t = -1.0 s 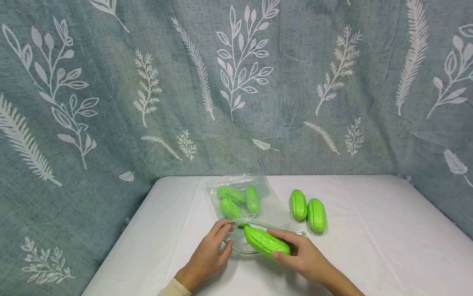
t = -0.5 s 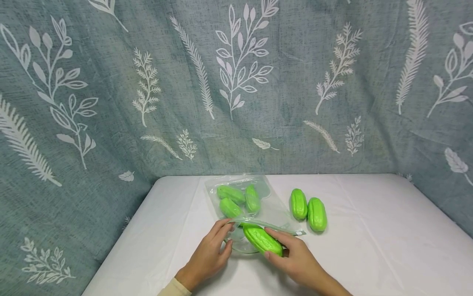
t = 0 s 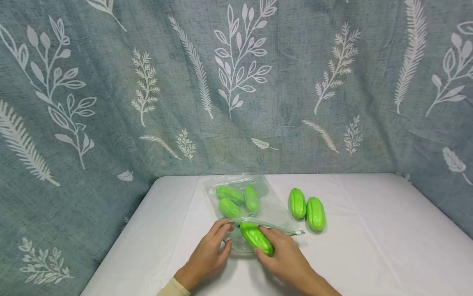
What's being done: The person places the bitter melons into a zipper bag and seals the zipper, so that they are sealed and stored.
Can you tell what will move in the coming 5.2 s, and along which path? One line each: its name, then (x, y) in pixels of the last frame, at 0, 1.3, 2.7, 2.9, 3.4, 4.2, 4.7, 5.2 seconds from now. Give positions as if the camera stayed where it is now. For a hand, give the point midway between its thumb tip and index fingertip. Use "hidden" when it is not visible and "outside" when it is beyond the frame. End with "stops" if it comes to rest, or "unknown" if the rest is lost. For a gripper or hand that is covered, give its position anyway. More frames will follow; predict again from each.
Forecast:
green bitter melon: (256, 239) (255, 229) (260, 206) (259, 204) (257, 200) (256, 197) stops
green bitter melon: (251, 199) (251, 199) (245, 189) (244, 188) (241, 185) stops
right hand: (261, 234) (257, 230) (261, 212) (262, 209) (262, 205) (260, 205) (258, 206) unknown

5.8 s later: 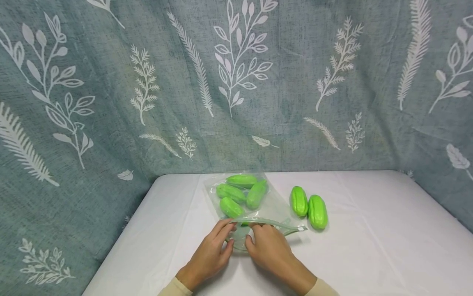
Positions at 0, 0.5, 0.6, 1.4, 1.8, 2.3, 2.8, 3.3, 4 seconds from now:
right hand: (255, 229) (257, 234) (257, 234) (289, 208) (301, 204) (316, 200) (326, 199) (326, 201) (319, 204)

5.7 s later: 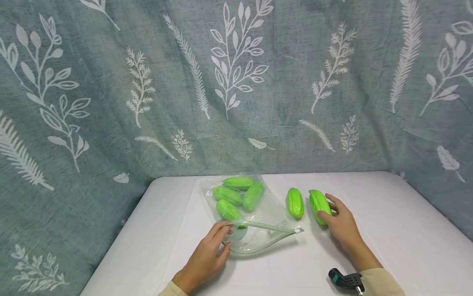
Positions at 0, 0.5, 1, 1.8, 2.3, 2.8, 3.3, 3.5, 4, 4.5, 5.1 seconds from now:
green bitter melon: (320, 207) (320, 207) (317, 206) (311, 204) (305, 203) (298, 206) (292, 208) (288, 211) (282, 221) (275, 236) (267, 247)
right hand: (324, 200) (323, 199) (320, 198) (316, 197) (311, 198) (306, 200) (301, 202) (298, 205) (293, 213) (288, 229) (278, 238)

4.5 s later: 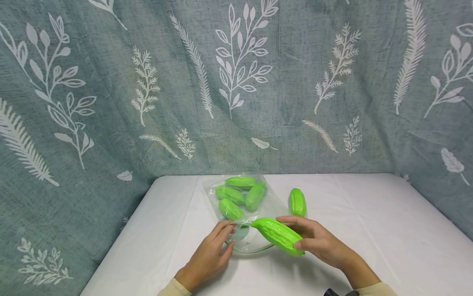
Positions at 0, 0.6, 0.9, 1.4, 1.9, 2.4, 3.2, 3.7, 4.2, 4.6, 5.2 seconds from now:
green bitter melon: (279, 235) (270, 246) (268, 245) (266, 247) (265, 246) (262, 241) (262, 237) (261, 235) (260, 229) (261, 223) (257, 216)
right hand: (291, 228) (282, 237) (278, 238) (274, 240) (273, 240) (269, 236) (268, 234) (268, 231) (263, 225) (262, 225) (261, 211)

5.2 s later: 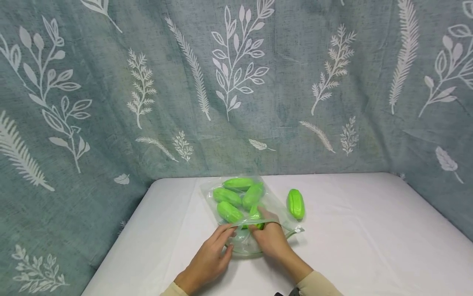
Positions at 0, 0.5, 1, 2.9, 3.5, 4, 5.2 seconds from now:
green bitter melon: (256, 218) (255, 212) (254, 211) (251, 202) stops
right hand: (259, 213) (256, 211) (257, 209) (257, 209) (252, 230) (255, 239) (294, 203)

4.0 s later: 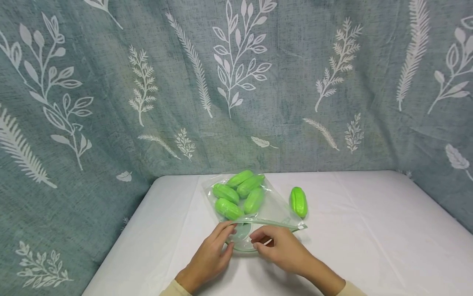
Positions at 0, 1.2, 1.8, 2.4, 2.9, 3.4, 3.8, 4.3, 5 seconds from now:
right hand: (257, 238) (297, 202) (304, 199) (306, 193) (302, 194) (301, 196) (301, 197) (303, 196) (307, 193)

